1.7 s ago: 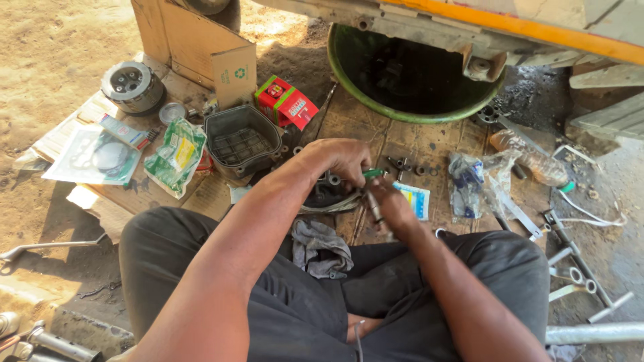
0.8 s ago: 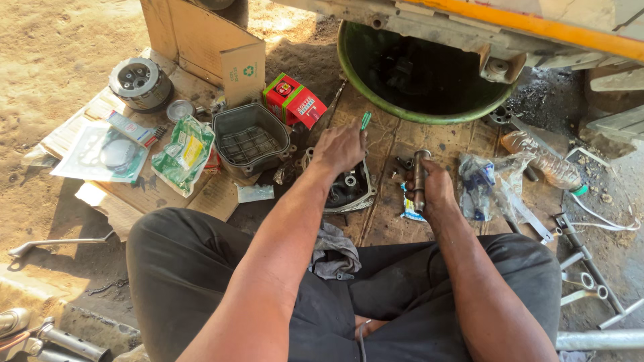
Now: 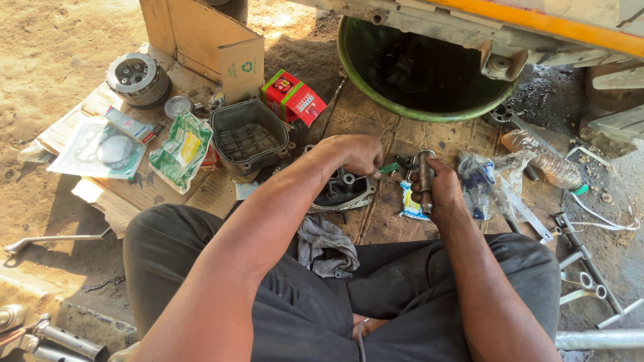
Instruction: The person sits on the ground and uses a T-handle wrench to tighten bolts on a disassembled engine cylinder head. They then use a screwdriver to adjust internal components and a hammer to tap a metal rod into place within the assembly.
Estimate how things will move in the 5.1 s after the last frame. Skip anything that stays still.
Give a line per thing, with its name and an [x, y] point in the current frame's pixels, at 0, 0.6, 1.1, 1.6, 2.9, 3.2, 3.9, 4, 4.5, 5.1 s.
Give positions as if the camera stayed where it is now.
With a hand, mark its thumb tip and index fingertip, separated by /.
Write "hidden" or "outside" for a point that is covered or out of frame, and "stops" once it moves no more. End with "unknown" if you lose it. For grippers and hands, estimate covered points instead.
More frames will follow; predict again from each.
green-handled screwdriver: [385, 169] [385, 170] [388, 170] [383, 169] [380, 175] [376, 177] [371, 183] [375, 181] [321, 147] [330, 151]
thick stepped steel shaft: [426, 182] [408, 196] [415, 188] [399, 205] [449, 183] [404, 191] [398, 203] [403, 196] [435, 219] [433, 194]
left hand: [379, 179]/[377, 175] [373, 177]/[375, 180] [376, 179]/[375, 175] [374, 178]/[372, 175] [370, 183]/[370, 175] [365, 187]/[366, 181] [360, 193]/[361, 181] [366, 189]/[366, 182] [349, 174]/[305, 139] [351, 188]/[315, 141]
right hand: [431, 158]/[420, 163] [408, 176]/[397, 183] [424, 167]/[417, 166] [389, 177]/[380, 177] [457, 164]/[441, 165] [414, 169]/[398, 179] [396, 177]/[384, 191] [404, 168]/[386, 184] [431, 230]/[421, 210] [342, 269]/[333, 260]

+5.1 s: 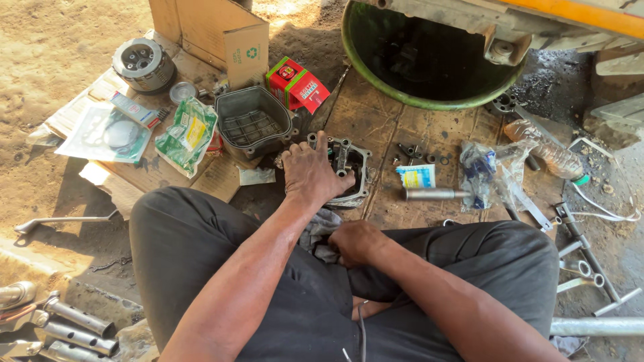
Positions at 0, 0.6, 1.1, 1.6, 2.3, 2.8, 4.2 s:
green-handled screwdriver: [333, 139] [341, 143] [346, 136] [334, 142] [350, 175] [362, 199] [362, 199]
grey cloth rag: [322, 234] [306, 205] stops
small dark rocker arm: [410, 152] [410, 152] [410, 152] [410, 152] [410, 152] [407, 140] [341, 149]
left hand: [354, 177]/[317, 130] [348, 180]/[337, 129] [323, 168]/[359, 123] [341, 174]/[342, 116] [365, 241]/[367, 234] [319, 135]/[323, 127] [344, 153]/[349, 141]
right hand: [344, 258]/[334, 249] [389, 191]/[389, 196] [428, 181]/[423, 163] [413, 158]/[422, 164] [431, 146]/[434, 152] [401, 149]/[405, 137] [364, 147]/[365, 163]

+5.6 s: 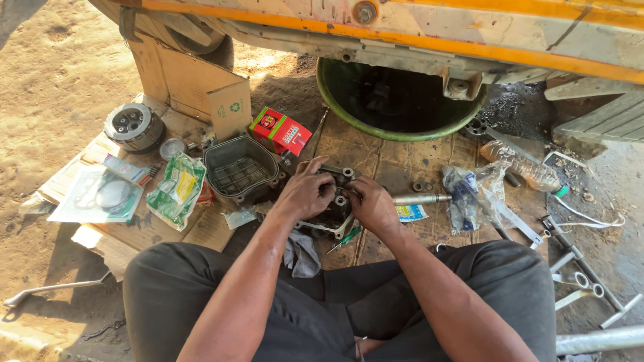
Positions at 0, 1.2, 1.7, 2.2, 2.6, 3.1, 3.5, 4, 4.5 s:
thin steel pin: hidden [365, 198] [355, 188] [351, 190] [349, 190] [346, 189] [348, 185] [346, 182] [351, 173]
left hand: [334, 193]/[332, 184] [326, 182]/[318, 182] [328, 181]/[320, 181] [328, 182]/[320, 182] [328, 183]/[319, 183] stops
right hand: [346, 194]/[346, 187] [361, 194]/[357, 191] [365, 185]/[364, 183] [355, 198]/[357, 201] [351, 195]/[355, 199] [351, 195]/[352, 195] [361, 194]/[355, 190] [350, 187]/[350, 181] [366, 169]/[360, 171]

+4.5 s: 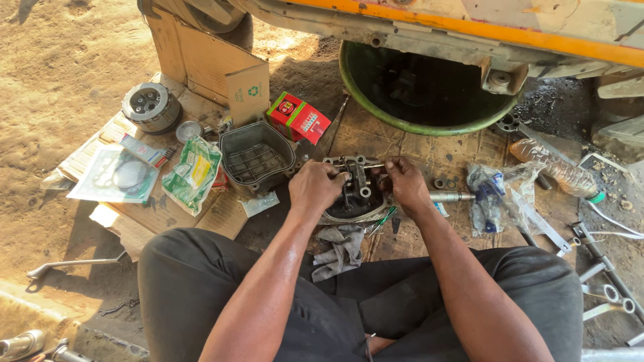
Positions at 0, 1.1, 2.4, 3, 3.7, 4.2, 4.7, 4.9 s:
thick stepped steel shaft: [445, 197] [445, 197] [449, 185] [463, 168] [426, 164] [424, 163] [422, 169] [450, 171]
left hand: [346, 176]/[335, 176] [337, 176]/[348, 162] stops
right hand: [388, 162]/[381, 164] [388, 165]/[381, 169] [435, 197]/[438, 185] [471, 163]/[462, 164] [437, 160]/[433, 158] [426, 162]/[423, 161] [424, 164]/[413, 165] [453, 168]/[450, 162]

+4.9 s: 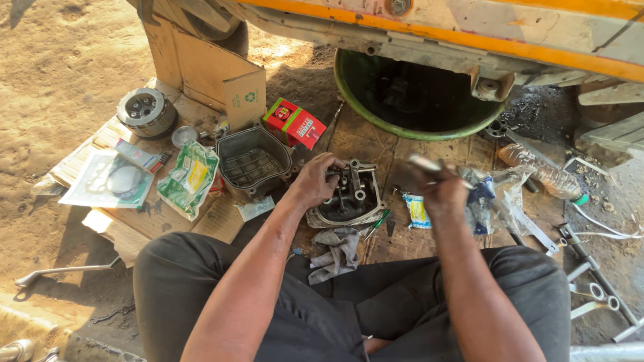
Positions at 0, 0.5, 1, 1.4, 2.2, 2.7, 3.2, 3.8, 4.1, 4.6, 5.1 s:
green-handled screwdriver: [377, 223] [377, 223] [377, 223] [377, 223] [377, 223] [377, 223] [377, 223] [377, 223] [377, 223] [377, 223] [384, 192]
thick stepped steel shaft: [441, 172] [429, 169] [414, 164] [394, 164] [446, 160] [435, 158] [437, 158] [393, 164] [436, 160] [451, 177] [463, 188]
left hand: [335, 180]/[340, 165] [333, 179]/[338, 166] [330, 180]/[338, 166] [329, 180]/[334, 167] [333, 183]/[339, 166] [331, 182]/[340, 162] [328, 182]/[342, 154] [330, 184]/[346, 152] [331, 179]/[337, 144] [421, 200]/[423, 165] [390, 208]/[398, 201]
right hand: [443, 170]/[440, 163] [436, 164]/[427, 160] [415, 163]/[404, 167] [396, 158]/[396, 158] [445, 154]/[453, 152] [432, 151]/[447, 144] [434, 154]/[453, 154] [391, 158]/[407, 153] [432, 156]/[445, 153] [463, 178]/[450, 164] [455, 172]/[451, 180]

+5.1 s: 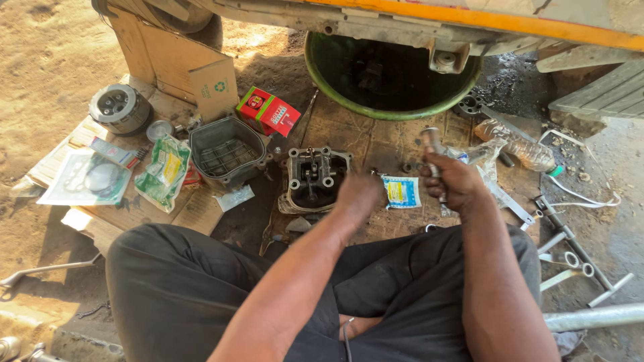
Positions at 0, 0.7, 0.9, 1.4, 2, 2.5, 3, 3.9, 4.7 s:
green-handled screwdriver: [358, 178] [365, 125] [367, 137] [366, 149] [365, 155] stops
thick stepped steel shaft: [436, 169] [428, 165] [421, 167] [419, 166] [383, 172] [386, 170] [417, 163] [424, 169] [384, 171]
left hand: [368, 194]/[377, 186] [363, 129]/[370, 122] [363, 143]/[370, 138] [361, 155]/[363, 149] [358, 161]/[362, 157] stops
right hand: [428, 154]/[425, 162] [422, 158]/[416, 165] [412, 160]/[407, 168] [415, 153]/[406, 165] [385, 162]/[371, 174] [391, 159]/[375, 170] [424, 154]/[409, 160] [434, 159]/[418, 161] [394, 158]/[377, 169]

